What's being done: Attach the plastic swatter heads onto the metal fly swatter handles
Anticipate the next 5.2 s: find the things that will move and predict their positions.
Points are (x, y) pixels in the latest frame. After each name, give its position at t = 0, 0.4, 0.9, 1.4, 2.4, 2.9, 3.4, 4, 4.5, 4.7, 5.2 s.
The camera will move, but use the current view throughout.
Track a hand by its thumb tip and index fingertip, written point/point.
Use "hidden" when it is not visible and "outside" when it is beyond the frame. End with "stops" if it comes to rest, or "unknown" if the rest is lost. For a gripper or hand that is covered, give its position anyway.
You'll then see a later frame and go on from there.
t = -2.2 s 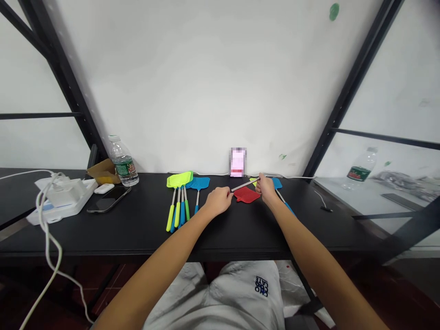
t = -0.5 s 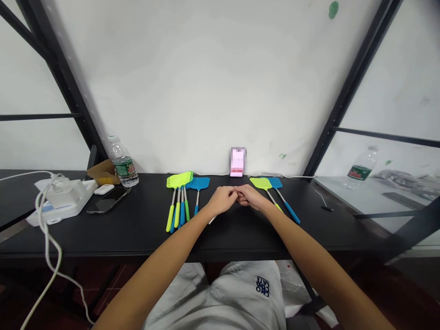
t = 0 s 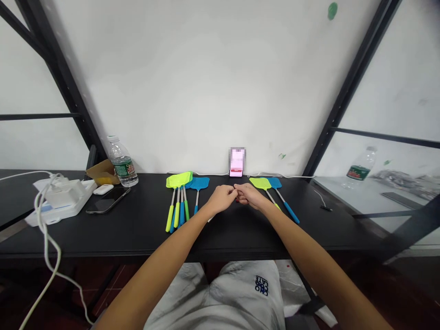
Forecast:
metal swatter handle with red grip: (211, 219) (213, 217) (239, 188) (245, 184) (238, 187) (238, 187) (240, 187) (238, 191) (226, 198) stops
left hand: (236, 191)/(233, 201) (239, 190)/(233, 201) (240, 191)/(233, 203) (229, 200)/(223, 196) (226, 194)/(226, 195) (223, 194)/(223, 194) (227, 193)/(229, 195) (234, 195)/(233, 199) (227, 199)/(218, 202) stops
right hand: (233, 184)/(244, 193) (234, 184)/(246, 192) (243, 178)/(254, 185) (261, 175)/(268, 180) (255, 177)/(262, 182) (256, 176)/(263, 182) (257, 177)/(266, 182) (247, 180)/(248, 189) (246, 191)/(253, 191) stops

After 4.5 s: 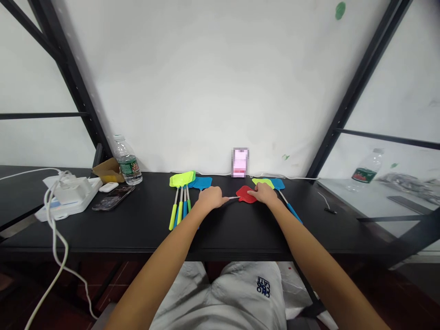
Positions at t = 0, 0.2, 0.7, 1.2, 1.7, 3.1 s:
red swatter head: (246, 193) (247, 193) (247, 193) (249, 191) (252, 189) (251, 176)
metal swatter handle with red grip: (229, 198) (229, 198) (229, 197) (230, 195) (233, 195) (233, 187)
left hand: (229, 199)/(220, 201) (229, 200)/(219, 202) (229, 199)/(219, 202) (229, 196)/(220, 202) (233, 196)/(222, 203) (233, 189)/(227, 197)
right hand: (248, 191)/(256, 191) (250, 190)/(257, 191) (250, 190)/(258, 191) (253, 184)/(259, 190) (257, 182)/(260, 189) (259, 173)/(262, 175)

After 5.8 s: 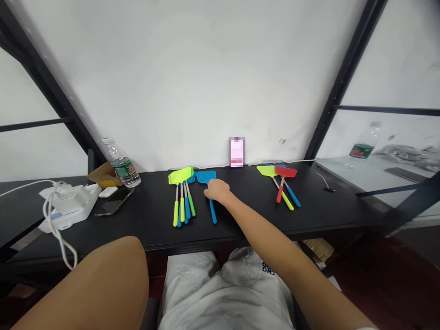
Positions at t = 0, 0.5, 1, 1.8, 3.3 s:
blue swatter head: (206, 176) (240, 163) (266, 160) (237, 162) (237, 180)
metal swatter handle with blue grip: (212, 207) (234, 201) (254, 208) (213, 196) (203, 213)
right hand: (207, 193)/(209, 191) (235, 176)/(234, 186) (257, 178)/(258, 190) (236, 166)/(237, 175) (238, 179)/(247, 178)

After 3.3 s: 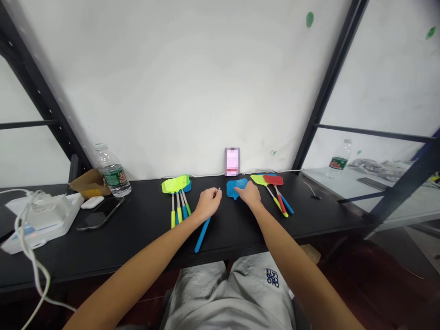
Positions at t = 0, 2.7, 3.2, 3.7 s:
metal swatter handle with blue grip: (207, 222) (227, 190) (230, 191) (231, 202)
left hand: (223, 191)/(220, 200) (215, 199)/(224, 194) (223, 202)/(226, 199) (225, 203)/(225, 206)
right hand: (237, 188)/(244, 187) (240, 176)/(244, 184) (235, 179)/(237, 188) (230, 189)/(235, 197)

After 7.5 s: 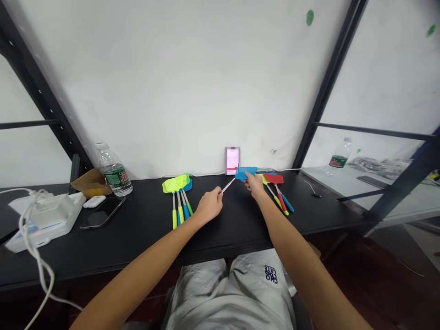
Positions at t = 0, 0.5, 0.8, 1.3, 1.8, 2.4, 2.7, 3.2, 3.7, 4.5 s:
blue swatter head: (245, 173) (242, 168) (241, 166) (240, 164) (240, 167) (238, 167) (236, 165) (239, 164) (261, 165) (260, 177)
metal swatter handle with blue grip: (225, 188) (224, 188) (223, 187) (222, 187) (224, 188) (223, 188) (223, 188) (228, 204) (269, 199) (272, 194)
left hand: (221, 194)/(222, 197) (221, 194)/(221, 198) (220, 194)/(220, 198) (220, 194)/(221, 199) (222, 195)/(223, 200) (219, 195)/(222, 201) (221, 192)/(224, 198) (228, 196)/(226, 199) (210, 195)/(206, 191) (198, 194)/(189, 191)
right hand: (245, 172)/(247, 176) (240, 171)/(243, 175) (239, 170)/(241, 175) (238, 171)/(239, 175) (238, 171)/(241, 176) (236, 173)/(240, 179) (230, 174)/(232, 181) (231, 172)/(232, 183) (259, 175)/(261, 183) (266, 180)/(266, 177)

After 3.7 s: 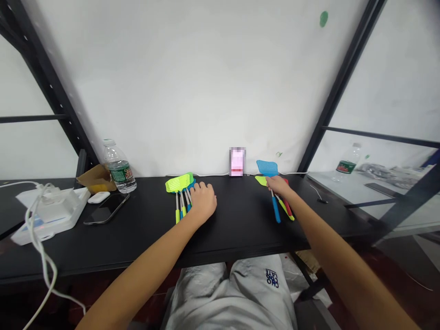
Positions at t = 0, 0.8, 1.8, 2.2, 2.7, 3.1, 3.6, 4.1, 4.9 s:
blue swatter head: (267, 168) (265, 180) stops
metal swatter handle with blue grip: (275, 204) (277, 198) (287, 200) stops
blue fly swatter: (187, 200) (190, 206) (201, 207) (201, 204) (199, 205) (198, 204) (196, 200) (199, 193) (209, 196)
green fly swatter: (190, 196) (194, 202) (204, 201) (203, 198) (203, 199) (203, 197) (206, 195) (214, 196) (213, 192)
left hand: (214, 196)/(210, 192) (202, 194)/(193, 191) (206, 195)/(203, 191) (203, 194)/(202, 191) (205, 196)/(201, 190) (203, 195)/(200, 189) (201, 193)/(200, 185) (200, 188)/(199, 182) (212, 186)/(210, 183)
right hand: (264, 177)/(266, 186) (271, 183)/(271, 180) (219, 190)/(221, 196) (220, 190)/(223, 196) (220, 191)/(222, 197) (220, 191)/(222, 197) (220, 192)/(222, 198) (220, 191)/(222, 196) (222, 188)/(221, 194)

